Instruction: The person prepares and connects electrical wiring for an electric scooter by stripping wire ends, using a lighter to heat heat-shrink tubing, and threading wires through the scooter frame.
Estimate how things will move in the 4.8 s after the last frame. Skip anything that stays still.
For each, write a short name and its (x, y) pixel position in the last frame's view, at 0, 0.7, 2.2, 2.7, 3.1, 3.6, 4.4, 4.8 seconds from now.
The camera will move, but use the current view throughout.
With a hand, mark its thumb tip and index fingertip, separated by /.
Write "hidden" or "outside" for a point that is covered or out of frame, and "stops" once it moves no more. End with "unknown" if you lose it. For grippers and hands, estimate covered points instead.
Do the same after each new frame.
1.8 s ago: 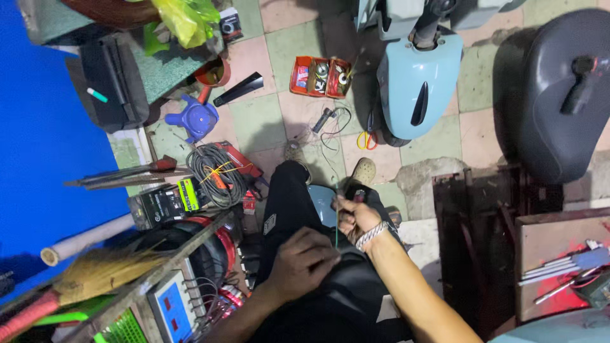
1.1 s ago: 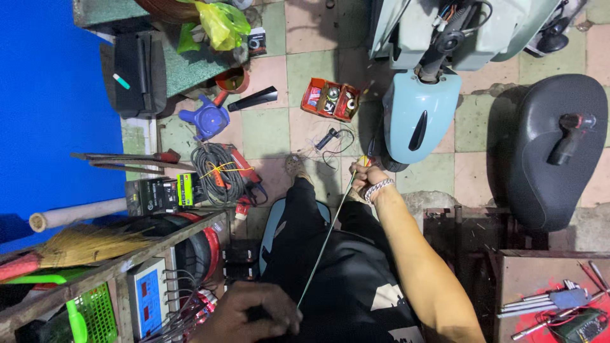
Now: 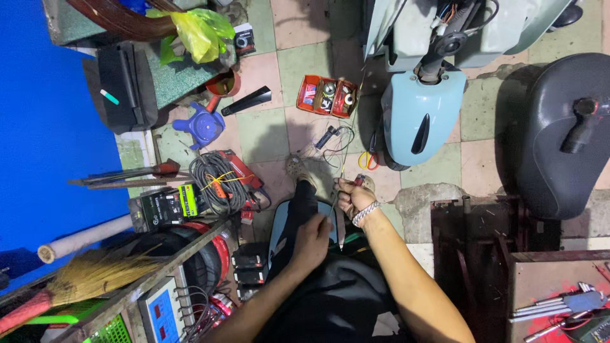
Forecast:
red cigarette lighter: (359, 180) (368, 136) (335, 153) (322, 159) (321, 149) (320, 137) stops
bundle of thin colored wires: (340, 186) (334, 188) (328, 146) (315, 136) (317, 132) (324, 127) stops
left hand: (329, 220)/(327, 226) (318, 234)/(316, 247) (324, 148)/(326, 149) (303, 146)/(303, 147) (301, 147)/(297, 143) (308, 143)/(304, 141) (311, 146)/(309, 146) (311, 146)/(309, 145)
right hand: (341, 181)/(337, 181) (351, 136)/(350, 137) (322, 154)/(322, 153) (311, 162)/(316, 160) (309, 153)/(307, 153) (315, 128)/(320, 139) stops

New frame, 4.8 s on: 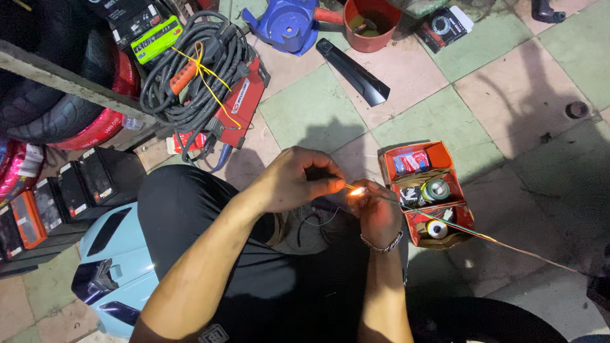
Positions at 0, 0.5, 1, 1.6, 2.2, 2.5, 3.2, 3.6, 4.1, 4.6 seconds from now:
red cigarette lighter: (360, 197) (365, 194) (368, 196) (368, 197) (369, 200) (366, 198) (359, 196) (351, 196) (346, 196) (397, 186)
bundle of thin colored wires: (400, 204) (401, 203) (400, 203) (400, 206) (399, 207) (400, 208) (401, 209) (401, 210) (401, 209) (382, 168)
left hand: (338, 189)/(337, 182) (339, 187)/(339, 183) (336, 185)/(337, 183) (334, 188)/(333, 183) (326, 185)/(323, 178) (326, 186)/(321, 181) (327, 187)/(322, 182) (329, 188)/(325, 182) (326, 184)/(322, 182) (294, 155)/(293, 151)
right hand: (376, 186)/(356, 190) (370, 186)/(358, 197) (379, 187)/(364, 199) (381, 188)/(362, 203) (378, 188)/(362, 208) (380, 185)/(359, 200) (368, 188)/(355, 202) (362, 186)/(347, 198) (359, 190)/(339, 189) (421, 174)/(411, 184)

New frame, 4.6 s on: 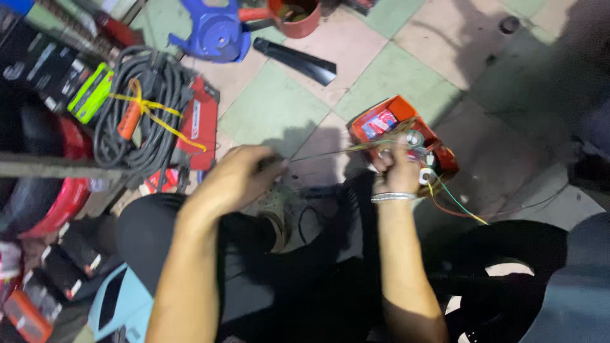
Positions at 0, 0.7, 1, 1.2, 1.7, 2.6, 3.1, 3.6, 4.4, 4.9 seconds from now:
red cigarette lighter: (385, 157) (350, 230) (385, 274) (388, 231) (416, 248) (433, 255) (456, 275) (461, 273) (470, 276) (462, 272)
bundle of thin colored wires: (367, 147) (322, 189) (352, 211) (361, 204) (381, 220) (406, 215) (431, 219) (433, 220) (442, 223) (437, 225)
left hand: (283, 167)/(280, 164) (301, 168)/(315, 163) (326, 148)/(326, 150) (361, 189)/(350, 183) (392, 207)/(381, 194) (419, 169)/(423, 165) (433, 191)/(449, 188) (434, 190)/(450, 188) (434, 195)/(451, 190) (436, 195)/(449, 191)
right hand: (402, 138)/(396, 151) (328, 210)/(334, 214) (368, 260)/(384, 245) (360, 218)/(369, 213) (388, 227)/(382, 231) (413, 234)/(403, 247) (435, 238)/(430, 232) (439, 236)/(432, 232) (447, 237)/(436, 235) (437, 237)/(431, 230)

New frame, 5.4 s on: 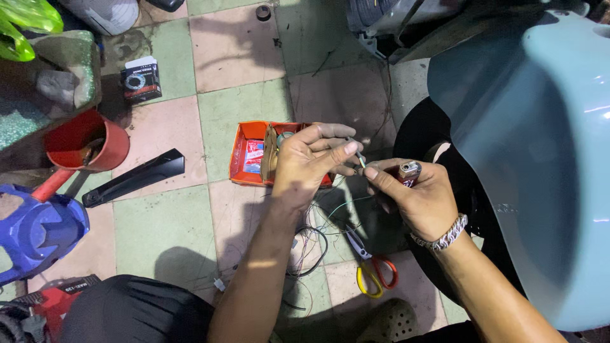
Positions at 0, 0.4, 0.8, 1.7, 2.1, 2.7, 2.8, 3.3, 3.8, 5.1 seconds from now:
red cigarette lighter: (408, 173) (402, 167) (394, 177) hidden hidden hidden hidden outside hidden (462, 283)
bundle of thin colored wires: (362, 165) (359, 162) (351, 161) hidden hidden hidden hidden hidden hidden (373, 133)
left hand: (349, 146)/(351, 131) (356, 165)/(359, 143) (350, 169)/(353, 143) unknown
right hand: (372, 171)/(367, 171) (366, 171)/(373, 152) (359, 182)/(360, 154) unknown

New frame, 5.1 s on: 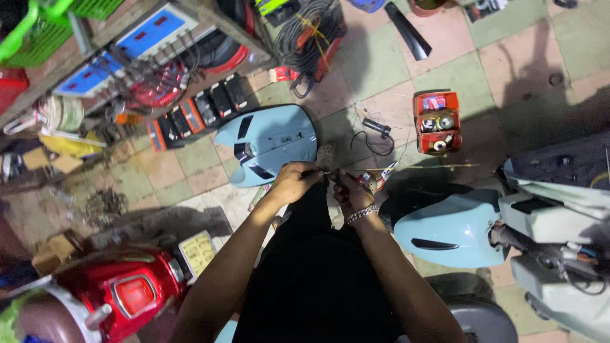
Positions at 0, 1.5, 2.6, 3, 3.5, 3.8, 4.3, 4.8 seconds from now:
red cigarette lighter: (341, 187) (358, 161) (354, 152) (354, 154) stops
bundle of thin colored wires: (357, 170) (361, 143) (357, 139) (356, 140) (357, 140) stops
left hand: (321, 175)/(320, 171) (333, 150)/(335, 150) (335, 147)/(338, 150) (334, 149)/(336, 150) (335, 146)/(337, 152) (335, 148)/(337, 151) stops
right hand: (343, 172)/(340, 174) (351, 149)/(356, 163) (353, 143)/(353, 157) (353, 148)/(354, 160) (352, 144)/(350, 156) stops

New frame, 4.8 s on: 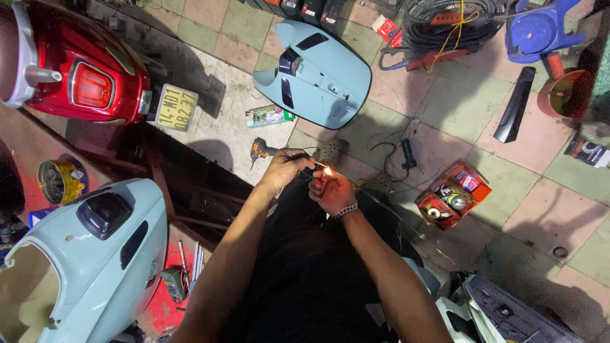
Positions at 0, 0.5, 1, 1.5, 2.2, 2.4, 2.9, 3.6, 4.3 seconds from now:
red cigarette lighter: (323, 179) (324, 181) (321, 192) (331, 223) (344, 266) (343, 261) (264, 258) (265, 270) outside
bundle of thin colored wires: (337, 172) (337, 175) (326, 167) (352, 183) (327, 188) (319, 197) (278, 227) (281, 196) (273, 267)
left hand: (310, 161)/(312, 164) (308, 162)/(310, 164) (310, 159)/(313, 161) (337, 184)/(342, 176) (296, 110)/(294, 107) (272, 133)/(284, 125) (342, 189)/(348, 178) (415, 231)/(407, 230) (414, 256)/(412, 254)
right hand: (330, 169)/(318, 175) (331, 172)/(321, 178) (321, 186)/(313, 184) (350, 183)/(349, 185) (353, 252)/(348, 246) (351, 247)/(341, 242) (246, 242)/(242, 252) (261, 241)/(252, 237) (223, 325)/(226, 325)

